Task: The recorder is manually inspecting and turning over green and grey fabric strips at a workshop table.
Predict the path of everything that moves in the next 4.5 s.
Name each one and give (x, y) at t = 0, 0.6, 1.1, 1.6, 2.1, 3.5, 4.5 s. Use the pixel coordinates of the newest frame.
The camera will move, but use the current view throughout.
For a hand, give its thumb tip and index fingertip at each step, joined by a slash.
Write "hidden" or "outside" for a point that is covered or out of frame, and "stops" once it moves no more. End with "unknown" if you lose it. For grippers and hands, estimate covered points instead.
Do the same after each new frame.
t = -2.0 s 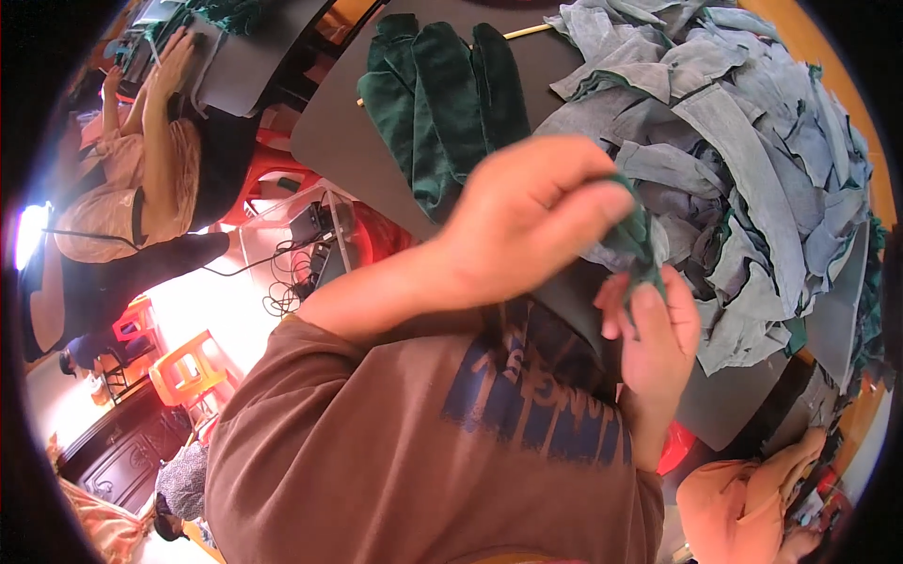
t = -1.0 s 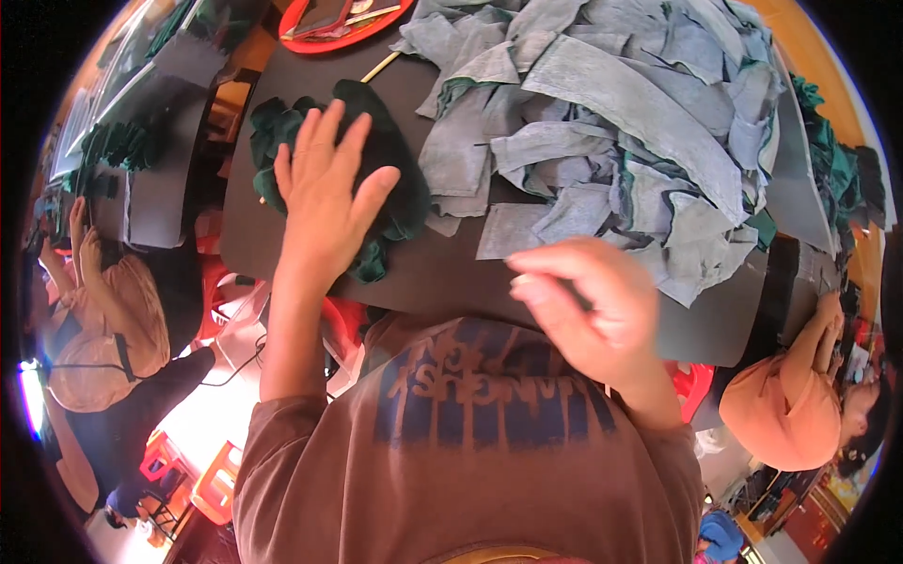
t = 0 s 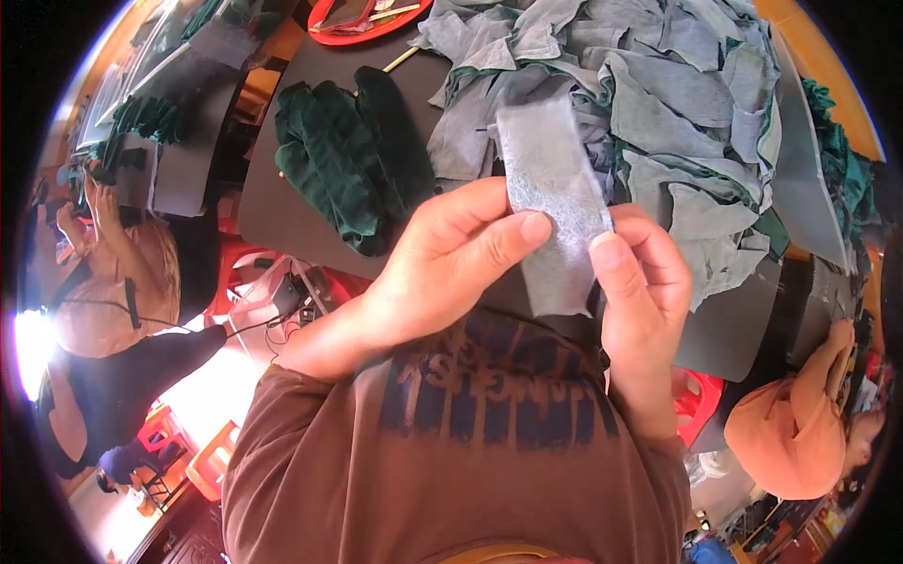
grey and green fabric strip: (556, 204) (532, 228) (575, 212) (575, 252) (580, 244) (618, 207) (601, 235)
left hand: (545, 227)/(569, 210) (547, 245)/(550, 241) (508, 244)/(496, 219) (551, 268)/(549, 266) (559, 255)/(556, 251) (550, 301)/(581, 238) (539, 280)/(574, 249)
right hand: (599, 243)/(593, 244) (583, 235)/(545, 234) (570, 261)/(585, 270) (582, 271)/(587, 274) (584, 272)/(584, 271) (587, 255)/(598, 258) (617, 249)/(563, 220)

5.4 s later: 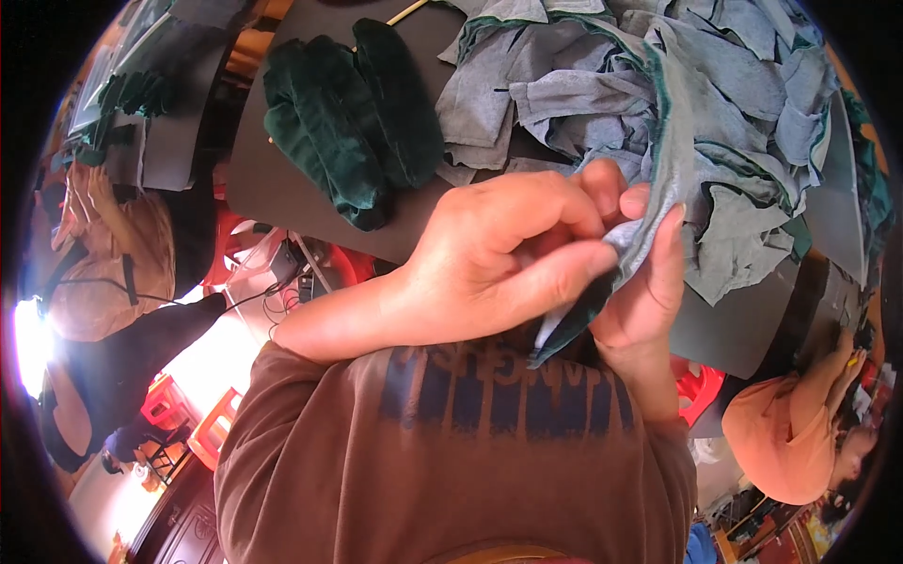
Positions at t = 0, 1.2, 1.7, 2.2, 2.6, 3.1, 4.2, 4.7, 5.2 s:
grey and green fabric strip: (642, 233) (599, 226) (592, 227) (588, 239) (588, 224) (605, 205) (646, 166) (586, 162) (604, 170)
left hand: (585, 258)/(585, 244) (564, 229)/(555, 232) (562, 250)/(564, 221) (565, 240)/(563, 218) (534, 237)/(571, 228) (524, 303)/(594, 218) (513, 332)/(608, 204) (544, 299)/(584, 204) (551, 322)/(593, 220)
right hand: (679, 222)/(618, 192) (613, 260)/(610, 248) (587, 255)/(591, 253) (604, 251)/(604, 254) (589, 244)/(600, 249) (584, 237)/(605, 238) (642, 235)/(584, 172) (596, 211)/(534, 182) (637, 243)/(576, 166)

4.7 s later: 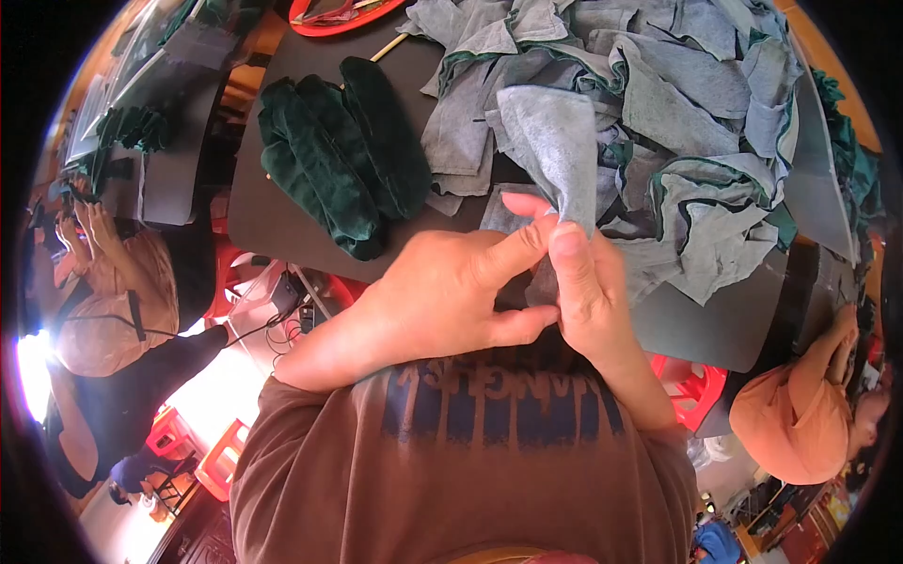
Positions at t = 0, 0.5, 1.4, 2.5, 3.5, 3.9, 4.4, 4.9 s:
grey and green fabric strip: (564, 183) (581, 190) (574, 246) (565, 251) (524, 284) (520, 258) (546, 247) (560, 234)
left hand: (535, 315)/(566, 223) (544, 336)/(575, 237) (520, 226)/(543, 263) (533, 225)/(530, 262) (513, 324)/(532, 283) (504, 268)/(529, 242) (526, 238)/(552, 216) (560, 239)/(559, 217)
right hand: (576, 229)/(518, 206) (614, 256)/(555, 188) (558, 261)/(518, 190) (554, 268)/(536, 179) (550, 289)/(545, 267) (537, 282)/(546, 241) (555, 277)/(561, 261) (569, 257)/(588, 219)

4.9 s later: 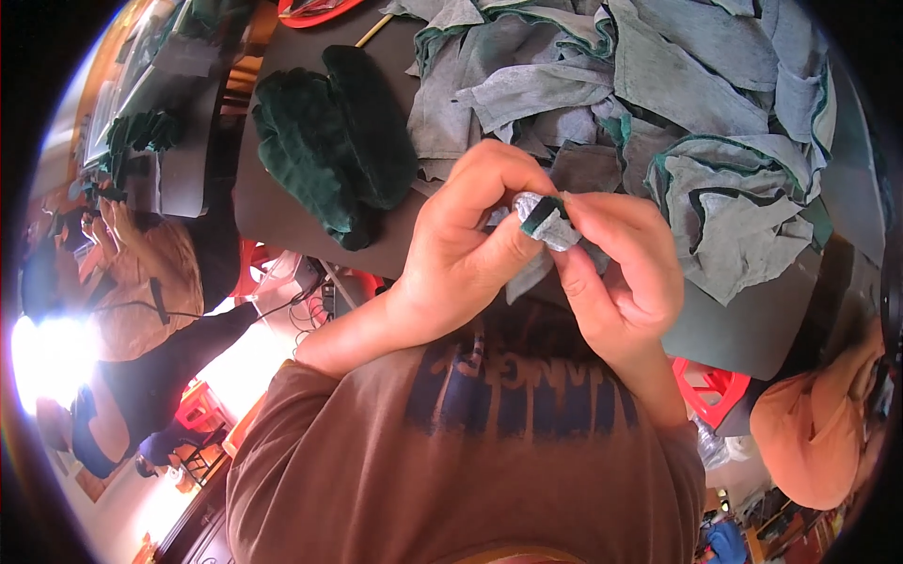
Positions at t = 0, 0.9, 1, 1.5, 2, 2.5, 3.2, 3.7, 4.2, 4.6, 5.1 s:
grey and green fabric strip: (545, 223) (570, 245) (574, 250) (567, 247) (576, 234) (585, 245) (596, 275) (597, 271) (574, 250) (575, 250) (565, 242)
left hand: (546, 228)/(543, 204) (562, 236)/(564, 213) (569, 235)/(567, 215) (553, 231)/(555, 215) (550, 261)/(563, 218) (534, 252)/(560, 231) (545, 242)/(593, 219) (546, 235)/(578, 225) (516, 217)/(538, 209) (518, 224)/(533, 219) (514, 235)/(521, 228)
right hand: (560, 249)/(572, 207) (587, 259)/(606, 240) (586, 257)/(607, 241) (555, 277)/(598, 240) (577, 255)/(605, 228) (580, 251)/(610, 235) (612, 278)/(623, 243) (613, 265)/(616, 233) (566, 279)/(613, 207) (563, 286)/(604, 233) (591, 226)/(585, 229)

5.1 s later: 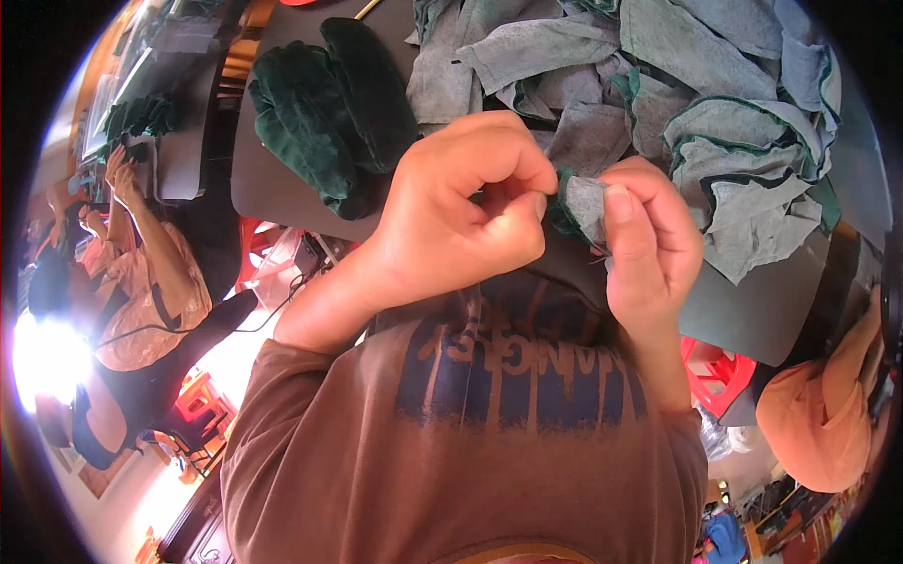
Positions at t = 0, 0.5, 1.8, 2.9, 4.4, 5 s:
grey and green fabric strip: (580, 207) (597, 209) (570, 194) (563, 209) (563, 248) (517, 208)
left hand: (524, 201)/(532, 192) (550, 231)/(550, 207) (529, 200)/(532, 193) (537, 223)/(529, 197) (527, 233)/(513, 224) (386, 142)/(401, 164)
right hand: (607, 191)/(600, 195) (632, 187)/(612, 195) (587, 202)/(598, 190) (567, 229)/(582, 219) (573, 212)/(562, 200) (577, 220)/(572, 214)

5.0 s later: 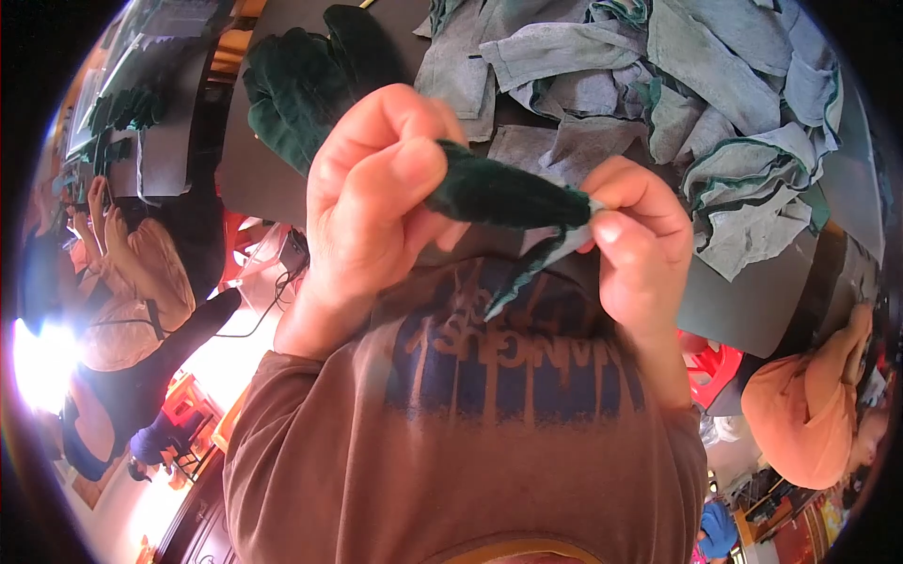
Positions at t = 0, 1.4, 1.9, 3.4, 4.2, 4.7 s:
grey and green fabric strip: (543, 209) (590, 251) (630, 220) (661, 175) (631, 180) (630, 174)
left hand: (417, 134)/(429, 159) (538, 218)/(559, 197) (545, 235)/(582, 215) (572, 290)/(635, 199) (513, 292)/(606, 170) (529, 279)/(626, 173)
right hand: (593, 220)/(589, 215) (591, 237)/(572, 169) (662, 204)/(607, 190) (662, 155)/(554, 165) (721, 191)/(588, 106) (642, 176)/(539, 138)

